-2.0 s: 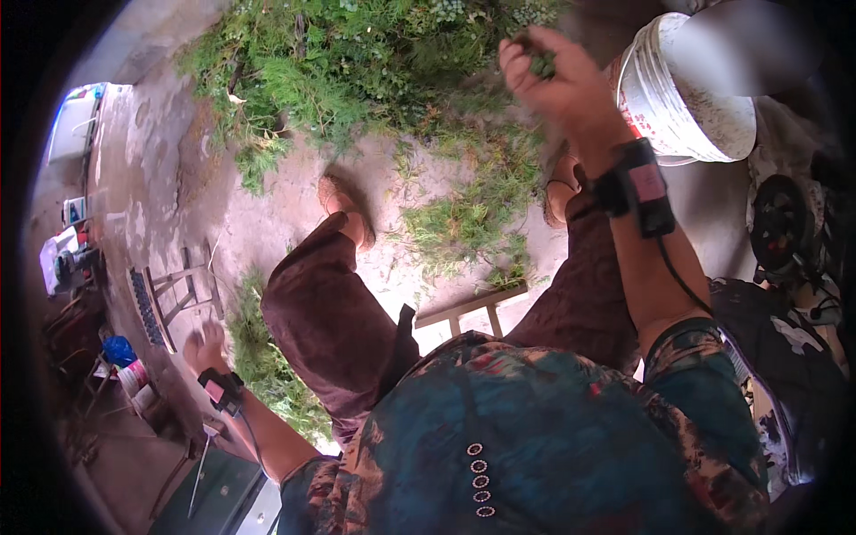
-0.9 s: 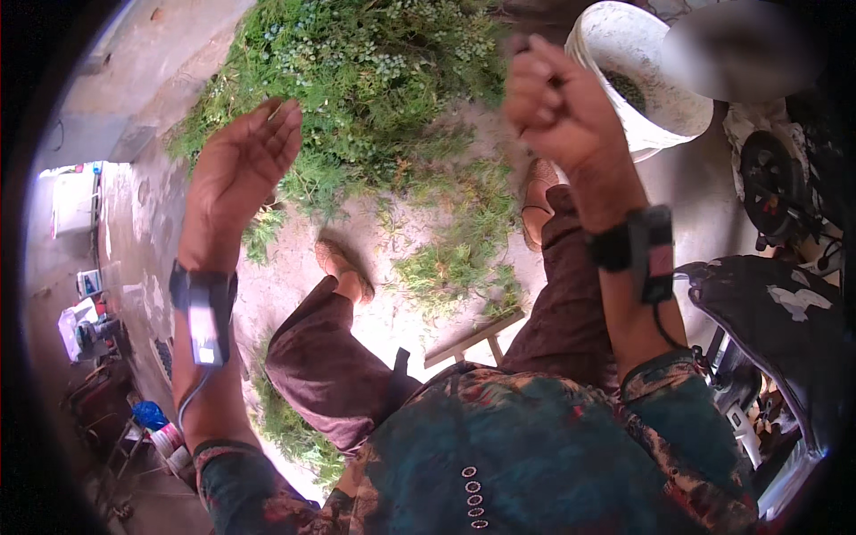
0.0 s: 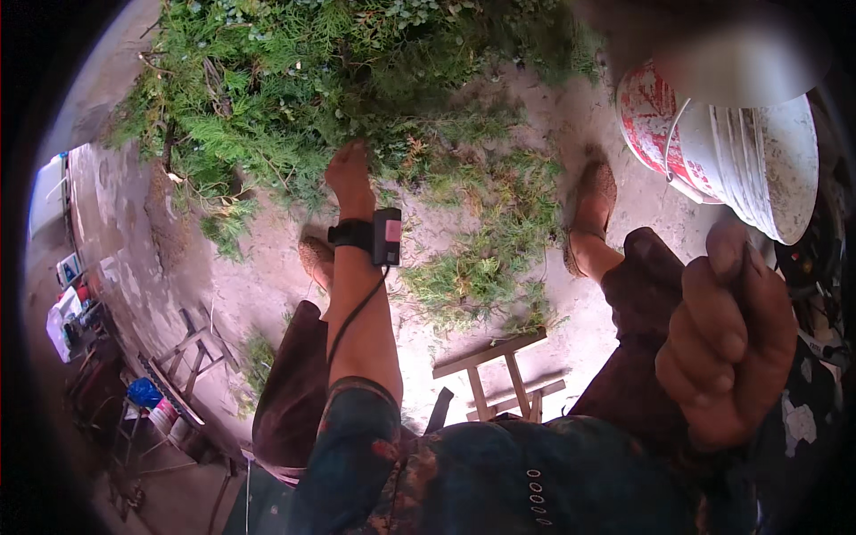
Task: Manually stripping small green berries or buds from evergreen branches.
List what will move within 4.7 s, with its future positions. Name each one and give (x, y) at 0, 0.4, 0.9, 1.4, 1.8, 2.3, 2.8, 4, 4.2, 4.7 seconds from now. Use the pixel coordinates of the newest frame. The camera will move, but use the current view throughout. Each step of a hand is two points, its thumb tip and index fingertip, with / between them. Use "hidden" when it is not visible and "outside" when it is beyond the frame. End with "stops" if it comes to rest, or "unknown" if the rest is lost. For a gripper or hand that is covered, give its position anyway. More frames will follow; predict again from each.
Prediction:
evergreen sprig with berries: (358, 134) (352, 141) (350, 323) (366, 385) (358, 359) (382, 409) (373, 419) (199, 266) (192, 246) (245, 251)
left hand: (361, 148)/(361, 138) (328, 163)/(308, 136) (298, 362)/(155, 263) (319, 420)/(270, 317) (321, 366)/(326, 336) (323, 395)/(324, 357) (312, 391)/(318, 361) (160, 267)/(174, 231) (161, 255)/(178, 221) (195, 277)/(192, 239)
right hand: (752, 250)/(722, 260) (656, 305)/(610, 297) (530, 295)/(504, 239) (337, 372)/(334, 311) (356, 344)/(350, 298) (366, 361)/(362, 333) (616, 160)/(552, 183) (244, 166)/(240, 187) (241, 160)/(237, 173) (232, 256)/(244, 263)

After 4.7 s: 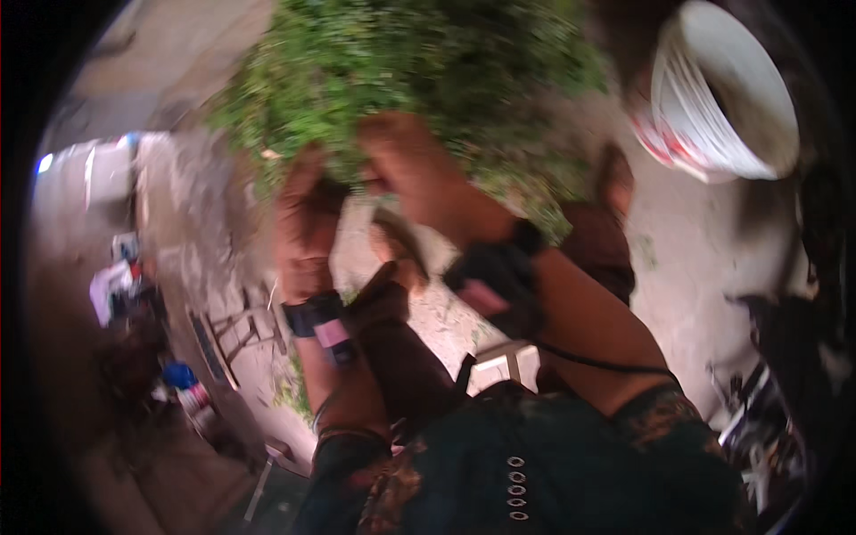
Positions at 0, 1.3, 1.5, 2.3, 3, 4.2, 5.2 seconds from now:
evergreen sprig with berries: (341, 167) (337, 241) (260, 227) (345, 200) (355, 189) (370, 190) (259, 306)
handful of green berries: hidden (391, 239) (393, 226) (403, 178) (419, 155) hidden (470, 115)
left hand: (300, 174)/(304, 152) (312, 225)/(318, 185) (254, 239)/(267, 199) (331, 180)/(318, 168) (322, 184)/(325, 168) (328, 173)/(333, 163) (244, 318)/(241, 310)
right hand: (341, 147)/(346, 157) (345, 215)/(364, 233) (345, 147)/(359, 168) (358, 206)/(374, 193) (411, 119)/(394, 142) (377, 193)/(383, 197) (449, 85)/(448, 101)

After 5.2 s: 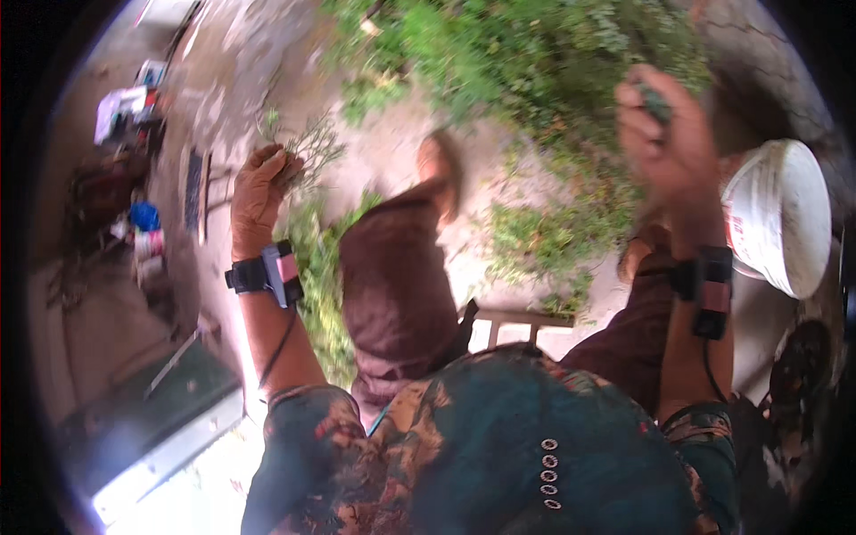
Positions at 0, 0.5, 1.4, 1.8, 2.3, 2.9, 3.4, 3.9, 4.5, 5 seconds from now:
handful of green berries: (653, 102) (692, 107) hidden hidden hidden hidden (684, 146) (661, 117) (627, 82) (627, 104)
small evergreen sprig with berries: hidden hidden hidden hidden hidden (516, 127) (525, 74) (540, 41) (570, 85) (578, 93)
left hand: (280, 154)/(281, 145) (258, 206)/(259, 199) (542, 144)/(537, 134) (538, 139)/(527, 132) (538, 138)/(530, 124) (522, 136)/(518, 133) (501, 55)/(510, 55) (481, 4)/(516, 15) (576, 46)/(577, 53) (581, 81)/(580, 69)
right hand: (655, 74)/(643, 82) (687, 86)/(672, 86) (765, 174)/(749, 163) (771, 171)/(767, 177) (764, 169)/(758, 181) (761, 165)/(747, 164) (689, 107)/(678, 112) (613, 56)/(609, 57) (595, 68)/(583, 57) (626, 70)/(611, 58)

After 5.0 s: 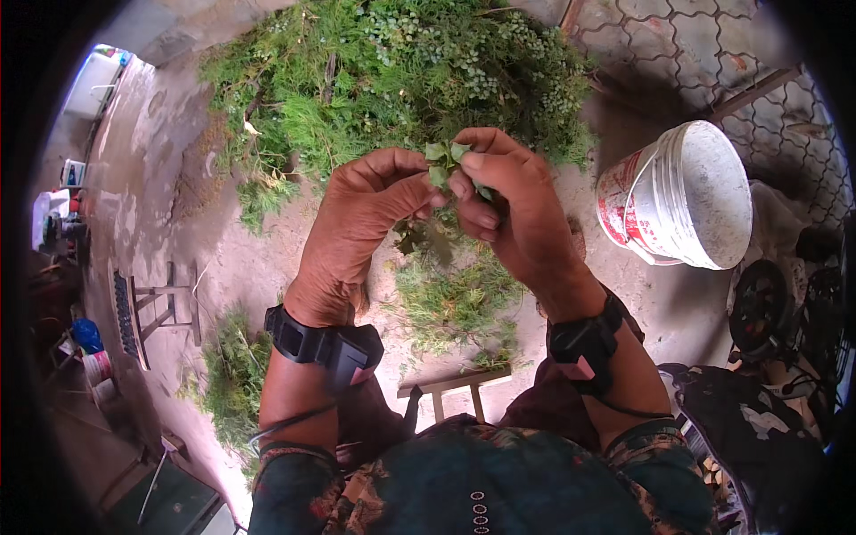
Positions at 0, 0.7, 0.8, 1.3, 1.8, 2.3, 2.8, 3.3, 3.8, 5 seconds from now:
handful of green berries: (483, 190) (488, 185) (478, 196) (483, 201) (489, 205) (491, 182) hidden hidden hidden (440, 210)
small evergreen sprig with berries: (431, 194) (417, 228) (421, 228) (416, 222) (413, 250) (388, 260) (355, 238) (345, 235) (341, 226) (357, 220)
left hand: (430, 180)/(432, 161) (412, 200)/(409, 176) (419, 197)/(417, 177) (414, 171)/(418, 163) (432, 188)/(432, 188) (382, 166)/(384, 165) (351, 145)/(342, 169) (358, 143)/(348, 166) (350, 133)/(350, 150) (339, 141)/(369, 149)
right hand: (474, 154)/(459, 141) (499, 132)/(466, 155) (482, 141)/(449, 171) (460, 161)/(447, 177) (483, 145)/(459, 174) (497, 151)/(483, 157) (412, 171)/(414, 197) (375, 317)/(380, 312) (401, 315)/(403, 307) (411, 225)/(411, 203)

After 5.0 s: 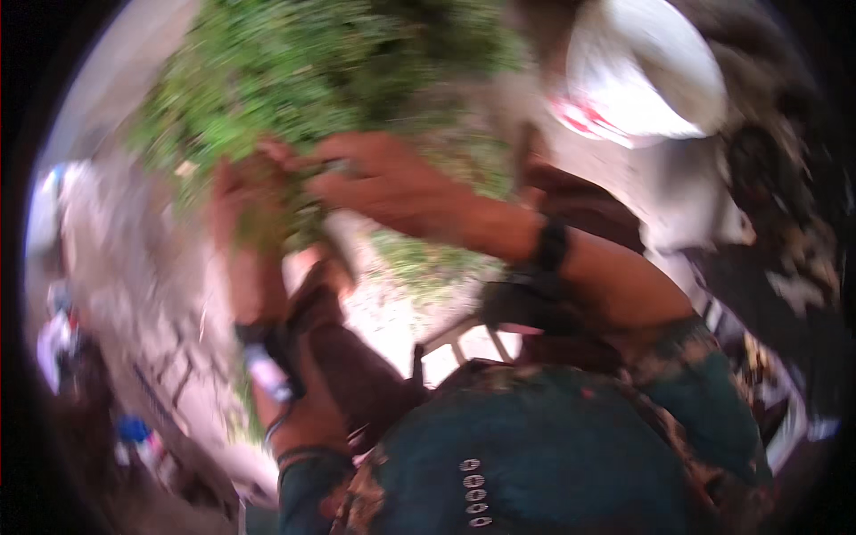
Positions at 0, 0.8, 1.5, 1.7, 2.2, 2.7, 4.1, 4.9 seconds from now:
small evergreen sprig with berries: (274, 214) (307, 193) hidden hidden hidden hidden hidden hidden
left hand: (227, 153)/(256, 144) (273, 162)/(274, 148) outside/(79, 190) (212, 530)/(168, 251) (324, 259)/(362, 225) (390, 235)/(416, 202) (202, 224)/(234, 179) (324, 190)/(321, 163)
right hand: (313, 195)/(315, 174) (307, 156)/(317, 145) (320, 118)/(327, 117) (323, 92)/(332, 88) (453, 17)/(468, 40) (477, 8)/(483, 25) (478, 39)/(475, 57) (338, 176)/(350, 197)

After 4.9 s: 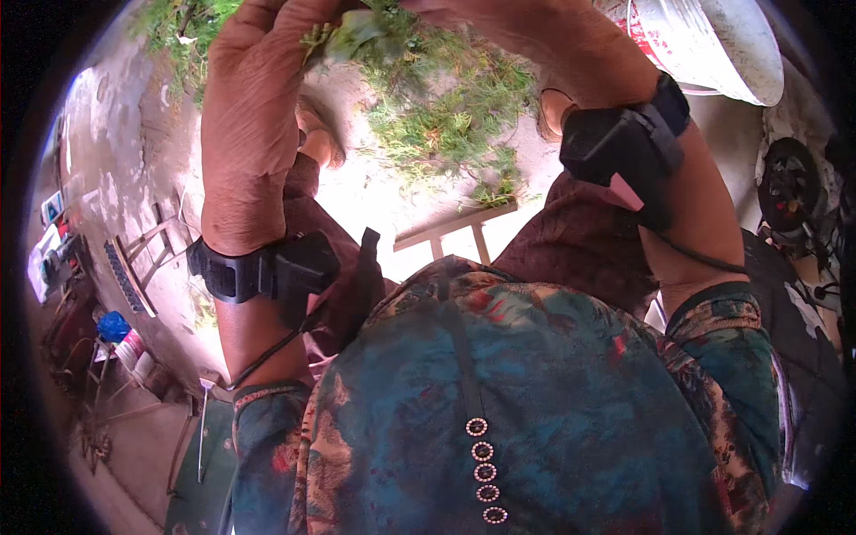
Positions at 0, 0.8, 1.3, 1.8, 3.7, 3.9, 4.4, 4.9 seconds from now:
short evergreen sprig with berries: (350, 35) hidden hidden hidden (384, 10) (387, 0) outside (342, 14)
left hand: outside (385, 10)/outside (564, 160)/(564, 157) outside outside outside outside outside

